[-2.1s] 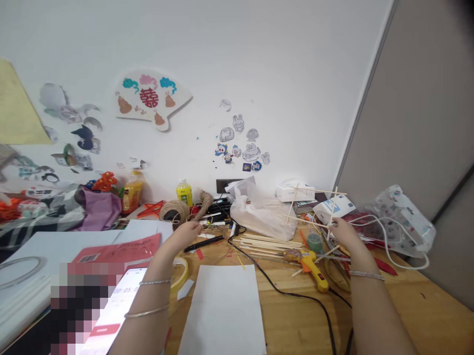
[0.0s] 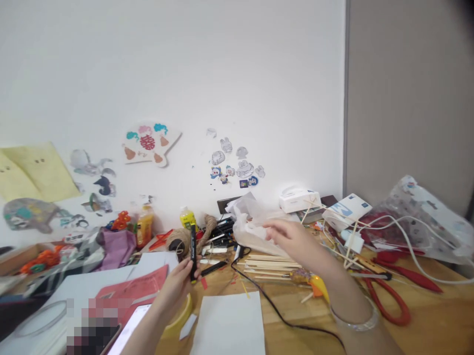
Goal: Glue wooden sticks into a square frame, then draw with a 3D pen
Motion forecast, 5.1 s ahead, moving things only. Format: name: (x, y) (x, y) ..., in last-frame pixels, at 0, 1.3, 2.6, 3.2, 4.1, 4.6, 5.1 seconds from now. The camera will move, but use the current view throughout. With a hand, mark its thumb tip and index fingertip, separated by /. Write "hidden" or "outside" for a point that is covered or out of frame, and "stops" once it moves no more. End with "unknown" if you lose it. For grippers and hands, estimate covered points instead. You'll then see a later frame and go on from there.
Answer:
black marker pen with yellow end: (194, 252) (262, 296) (278, 251) (248, 290) (259, 319) (268, 317) (265, 326)
white sheet of drawing paper: (230, 327) (230, 327) (230, 327) (264, 343) (257, 341) (246, 346) (246, 346)
left hand: (198, 257)/(202, 261) (224, 282)/(232, 258) (217, 326)/(223, 284) outside/(254, 331) outside/(253, 334) outside/(238, 327) outside/(235, 320)
right hand: (268, 231)/(258, 232) (223, 274)/(235, 291) (250, 251)/(239, 255) (218, 291)/(218, 277) (240, 311)/(236, 309) (250, 313)/(249, 310) (246, 329)/(247, 321)

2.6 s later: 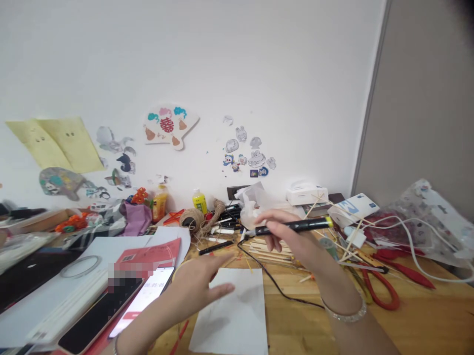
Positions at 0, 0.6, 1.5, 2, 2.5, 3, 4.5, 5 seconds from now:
black marker pen with yellow end: (290, 228) (260, 257) (262, 287) (270, 286) (267, 293) (267, 299) stops
white sheet of drawing paper: (233, 311) (263, 307) (257, 306) (248, 305) stops
left hand: (229, 285)/(233, 255) (271, 339)/(255, 298) (254, 340)/(254, 302) (239, 325)/(241, 293) (234, 318)/(239, 288) (235, 321)/(238, 289) (232, 317)/(236, 288) (232, 317)/(236, 288)
right hand: (266, 225)/(255, 228) (234, 255)/(233, 245) (245, 279)/(242, 278) (254, 281)/(254, 280) (250, 293)/(251, 289) (252, 298)/(249, 295) (255, 300)/(247, 289) (254, 299)/(247, 289)

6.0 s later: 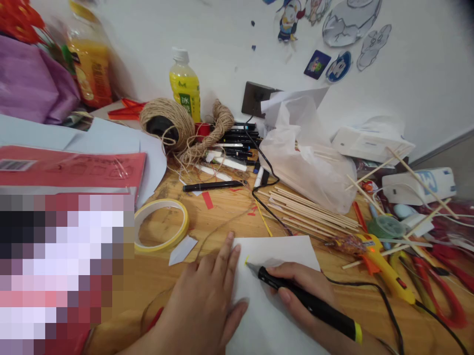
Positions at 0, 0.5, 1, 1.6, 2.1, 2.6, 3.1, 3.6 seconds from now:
left hand: (237, 292)/(238, 249) (243, 295)/(237, 249) (243, 297)/(237, 248) (242, 298)/(238, 249) (245, 303)/(238, 249) (245, 302)/(238, 249) (252, 348)/(238, 250) (251, 348)/(238, 250)
right hand: (278, 288)/(268, 274) (277, 292)/(267, 277) (278, 297)/(267, 282) (279, 294)/(268, 279) (281, 302)/(268, 294) (283, 297)/(268, 289) (284, 307)/(269, 302) (287, 304)/(270, 302)

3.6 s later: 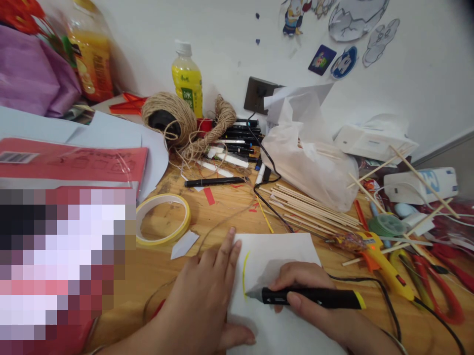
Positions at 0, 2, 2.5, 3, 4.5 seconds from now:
black marker pen with yellow end: (307, 298) (330, 300) (308, 308) (308, 309) (308, 302)
right hand: (287, 297)/(271, 296) (288, 288)/(281, 275) (273, 293)/(265, 285) (274, 291)/(266, 281) (276, 286)/(269, 274)

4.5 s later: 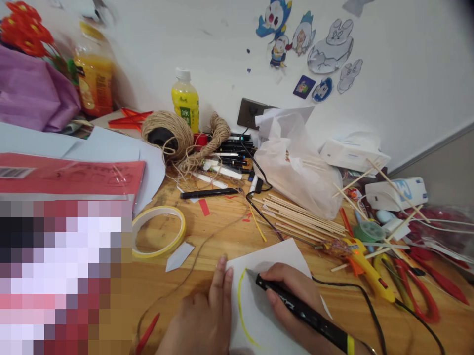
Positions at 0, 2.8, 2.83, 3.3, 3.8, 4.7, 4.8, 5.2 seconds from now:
black marker pen with yellow end: (299, 309) (301, 304) (301, 303) (299, 305) (310, 294) (296, 306) stops
right hand: (269, 295)/(262, 283) (272, 285)/(265, 274) (272, 285)/(266, 274) (273, 283)/(266, 273) (281, 278)/(273, 275) (266, 317)/(256, 305) (264, 314)/(254, 301) (265, 317)/(255, 306)

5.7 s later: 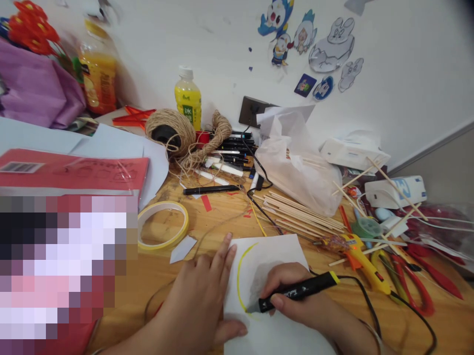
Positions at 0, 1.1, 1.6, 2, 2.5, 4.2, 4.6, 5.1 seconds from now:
black marker pen with yellow end: (295, 293) (300, 292) (302, 292) (302, 292) (307, 286) hidden (262, 314) (307, 276)
white sheet of drawing paper: (270, 314) (270, 314) (270, 314) (270, 314) (270, 314) hidden (262, 319) (262, 296)
left hand: (239, 325)/(233, 251) (233, 321)/(233, 250) (232, 318)/(233, 250) (229, 318)/(232, 249) (231, 316)/(233, 249) (204, 250)/(222, 235) (198, 251)/(221, 228) (204, 251)/(224, 229)
right hand: (269, 303)/(261, 304) (273, 301)/(275, 314) (278, 299)/(281, 316) (278, 300)/(286, 315) (288, 292)/(287, 307) unknown

